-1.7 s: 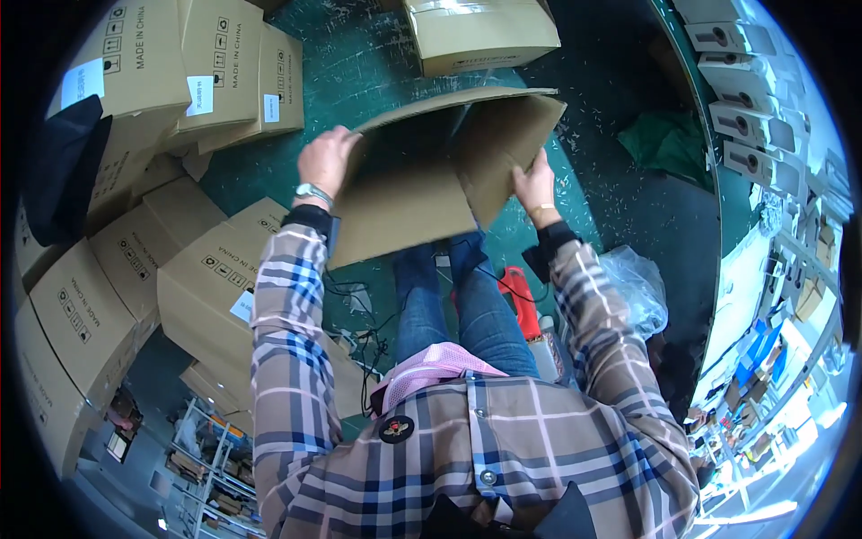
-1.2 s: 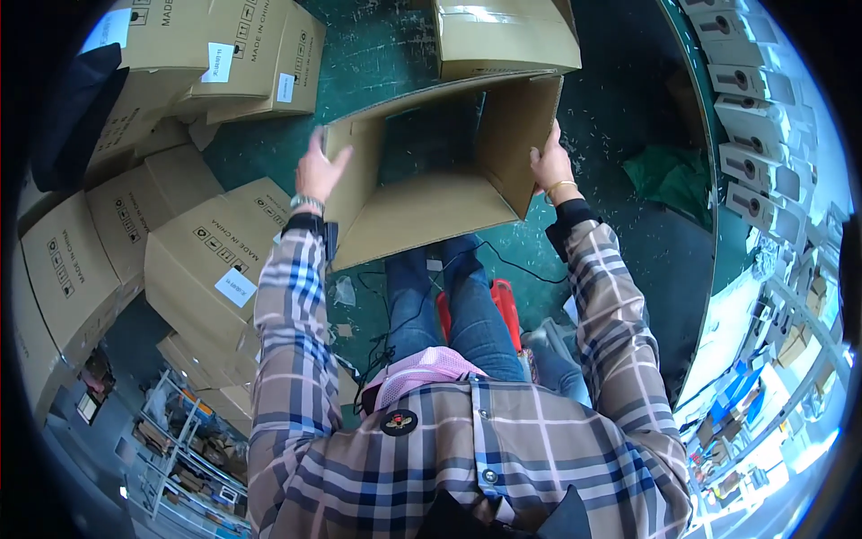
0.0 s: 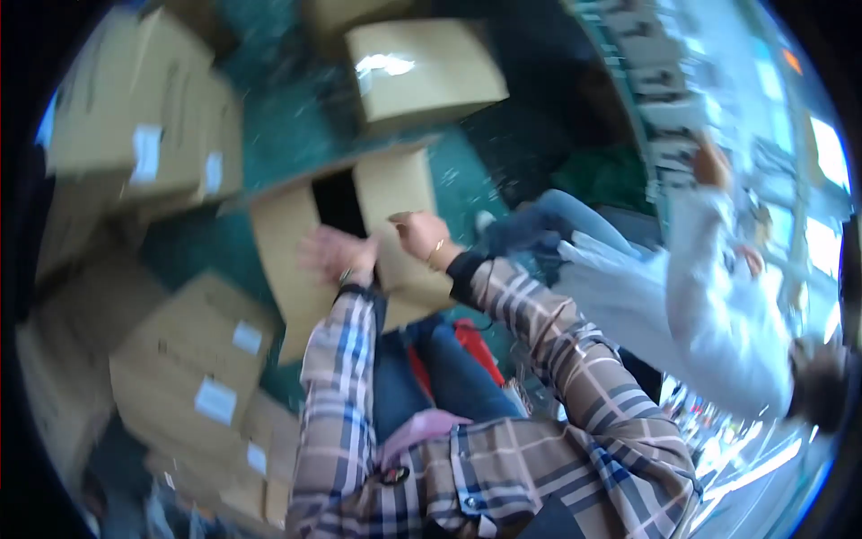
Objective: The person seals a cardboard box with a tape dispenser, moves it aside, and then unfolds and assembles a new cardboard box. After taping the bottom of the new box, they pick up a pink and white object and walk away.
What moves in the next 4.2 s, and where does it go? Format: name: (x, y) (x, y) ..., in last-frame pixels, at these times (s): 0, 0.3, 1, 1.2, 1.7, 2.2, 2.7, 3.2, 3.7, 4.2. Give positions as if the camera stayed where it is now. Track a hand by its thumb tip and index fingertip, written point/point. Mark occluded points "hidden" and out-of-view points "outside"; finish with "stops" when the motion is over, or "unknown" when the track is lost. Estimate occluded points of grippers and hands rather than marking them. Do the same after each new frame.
brown cardboard box: (353, 236) (372, 222) (366, 242) (362, 241) (361, 227) (358, 229) (360, 229) (356, 227) (349, 217) (329, 227)
left hand: (382, 232)/(309, 225) (397, 220)/(322, 212) (397, 341)/(371, 300) (373, 321)/(355, 289) (352, 231)/(344, 205) (346, 232)/(328, 209) (306, 230)/(258, 247) (302, 230)/(257, 244) (295, 224)/(251, 232) (315, 245)/(278, 235)
right hand: (399, 241)/(395, 223) (438, 146)/(431, 126) (440, 210)/(433, 191) (434, 210)/(425, 196) (444, 220)/(438, 202) (437, 204)/(444, 201) (441, 202)/(448, 201) (435, 200)/(445, 199) (425, 198)/(428, 190) (400, 211)/(414, 199)

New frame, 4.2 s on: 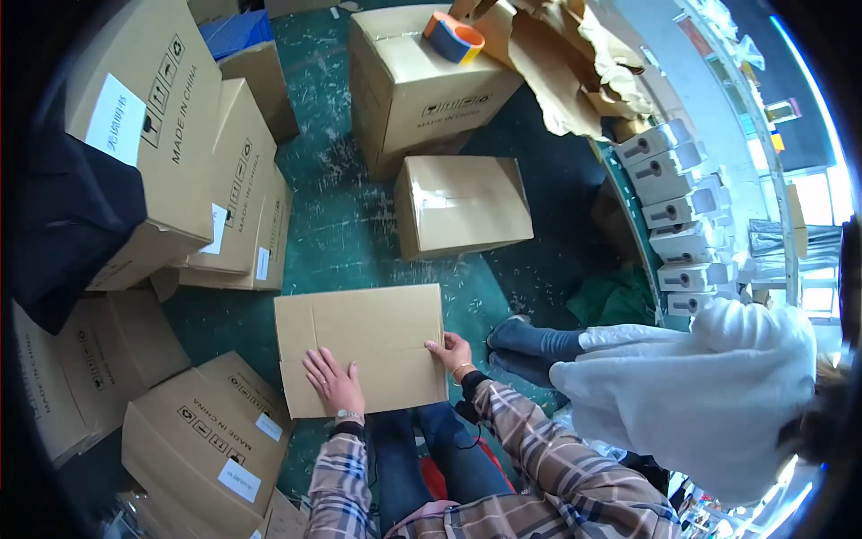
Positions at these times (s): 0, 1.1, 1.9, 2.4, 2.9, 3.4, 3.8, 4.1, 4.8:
brown cardboard box: (361, 350) (361, 344) (351, 358) (340, 360) (347, 358) (355, 352) stops
orange and blue tape dispenser: (454, 38) (443, 32) (249, 364) (263, 356) (282, 365) (295, 372) (335, 363) (337, 353) (398, 354)
left hand: (347, 365)/(314, 350) (357, 373)/(321, 355) (345, 350)/(324, 337) (347, 348)/(323, 334) (347, 349)/(325, 337) (426, 336)/(403, 330) (433, 336)/(416, 331) (353, 376)/(338, 370) (356, 347)/(340, 330)
right hand: (426, 343)/(437, 333) (439, 56)/(431, 43) (236, 364)/(235, 347) (256, 369)/(265, 355) (275, 368)/(276, 349) (315, 377)/(287, 361) (357, 373)/(328, 357) (361, 365)/(332, 349) (421, 366)/(389, 352)

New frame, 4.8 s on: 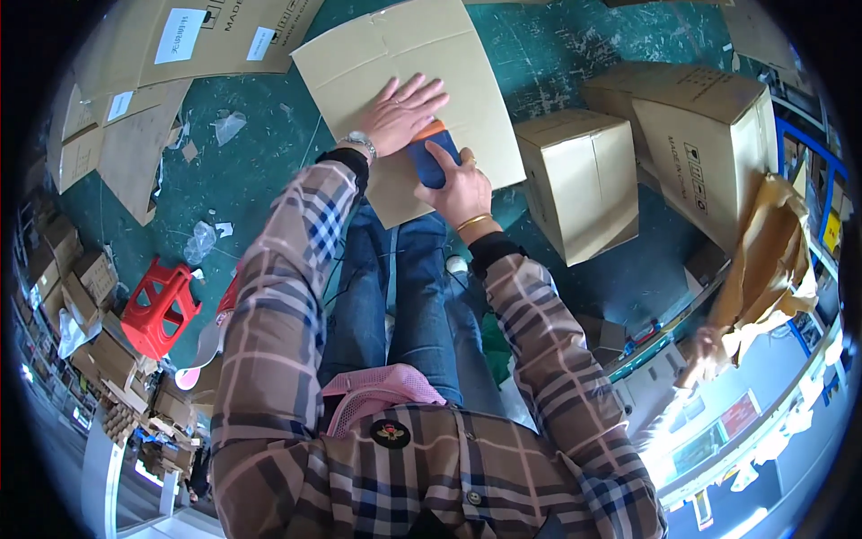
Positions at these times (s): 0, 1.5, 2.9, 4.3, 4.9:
brown cardboard box: (408, 110) (408, 83) (433, 67) (413, 90) (425, 95)
orange and blue tape dispenser: (434, 155) (475, 170) (498, 118) (388, 256) (411, 192)
left hand: (415, 101)/(432, 78) (370, 39)/outside (541, 67)/(536, 68) (519, 74)/(506, 43) (524, 68)/(506, 60)
right hand: (422, 187)/(430, 143) (458, 172)/(486, 149) (465, 130)/(514, 115) (361, 273)/(393, 253) (392, 196)/(419, 194)

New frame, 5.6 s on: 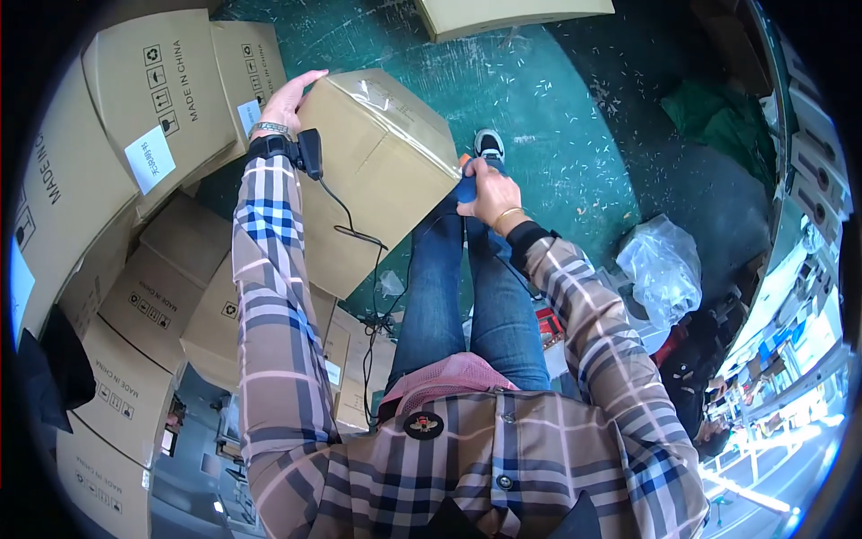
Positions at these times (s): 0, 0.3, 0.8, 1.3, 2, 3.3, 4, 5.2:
brown cardboard box: (366, 168) (381, 169) (373, 173) (370, 179) (369, 173) (370, 165) (403, 141) (387, 162)
orange and blue tape dispenser: (469, 181) (500, 166) (420, 217) (364, 210) (364, 210) (364, 210) (364, 210) (356, 311)
left hand: (328, 67)/(329, 81) (348, 66)/(348, 82) (306, 78)/(317, 77) (334, 88)/(340, 80) (347, 87)/(344, 79) (334, 72)/(330, 79) (329, 16)/(328, 27) (316, 277)/(325, 273)
right hand: (461, 206)/(473, 172) (489, 174)/(513, 156) (433, 259)/(406, 235) (451, 218)/(473, 191) (454, 175)/(456, 168) (449, 178)/(445, 172) (462, 164)/(470, 143) (371, 338)/(382, 325)

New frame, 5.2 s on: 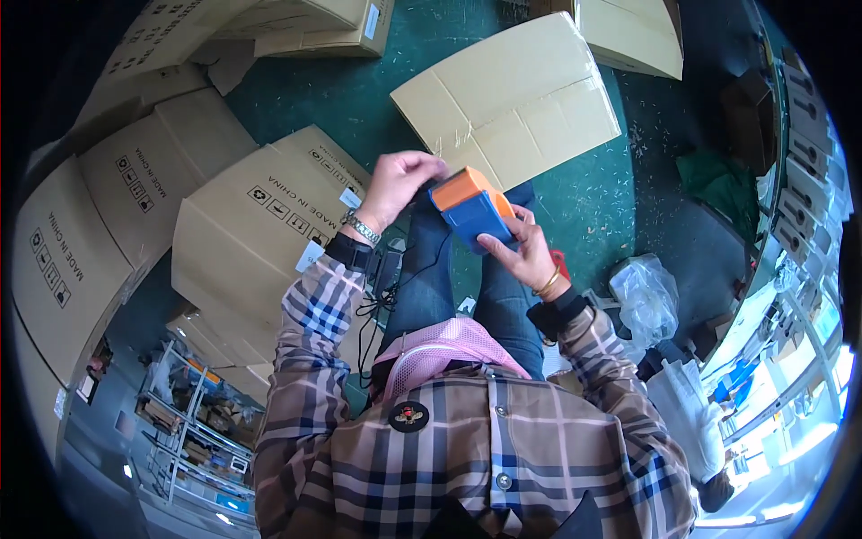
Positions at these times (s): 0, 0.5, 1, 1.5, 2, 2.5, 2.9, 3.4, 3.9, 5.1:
brown cardboard box: (509, 105) (509, 105) (509, 105) (509, 105) (509, 105) (503, 110) (500, 107) (464, 119) (474, 122) (483, 115)
orange and blue tape dispenser: (474, 210) (425, 155) (423, 159) (488, 263) (472, 227) (533, 222) (574, 79) stops
left hand: (438, 164)/(444, 166) (376, 78)/(372, 78) (398, 98)/(375, 88) (390, 93)/(371, 81) (391, 92)/(332, 67) (397, 92)/(341, 83) (405, 84)/(356, 102) (390, 177)/(376, 193) (484, 202)/(470, 194) (429, 125)/(408, 124)
right hand: (481, 244)/(490, 236) (421, 170)/(434, 176) (421, 166)/(432, 175) (491, 271)/(496, 274) (473, 218)/(481, 226) (525, 229)/(537, 236) (569, 107)/(583, 105) (457, 112)/(436, 94) (404, 99)/(394, 89) (398, 81)/(378, 80)

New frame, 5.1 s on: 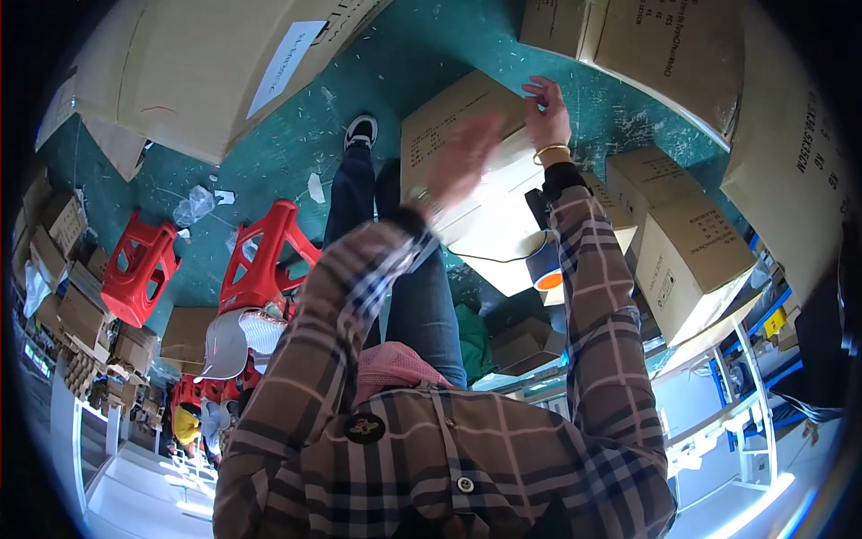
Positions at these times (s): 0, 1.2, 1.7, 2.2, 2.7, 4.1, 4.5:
brown cardboard box: (485, 175) (507, 195) (507, 195) (507, 195) (493, 174) (633, 354) (637, 340)
orange and blue tape dispenser: (545, 265) (558, 263) (502, 204) (105, 81) (122, 106) stops
left hand: (494, 148)/(486, 118) (327, 168)/(328, 164) (338, 194)/(333, 189) (323, 175)/(332, 145) (462, 92)/(442, 96) (647, 362)/(637, 306) (659, 350)/(657, 315)
right hand: (531, 100)/(534, 78) (541, 256)/(559, 264) (475, 225)/(493, 228) (169, 92)/(166, 70) (580, 247)/(564, 242) (590, 405)/(585, 379) (607, 396)/(594, 373)

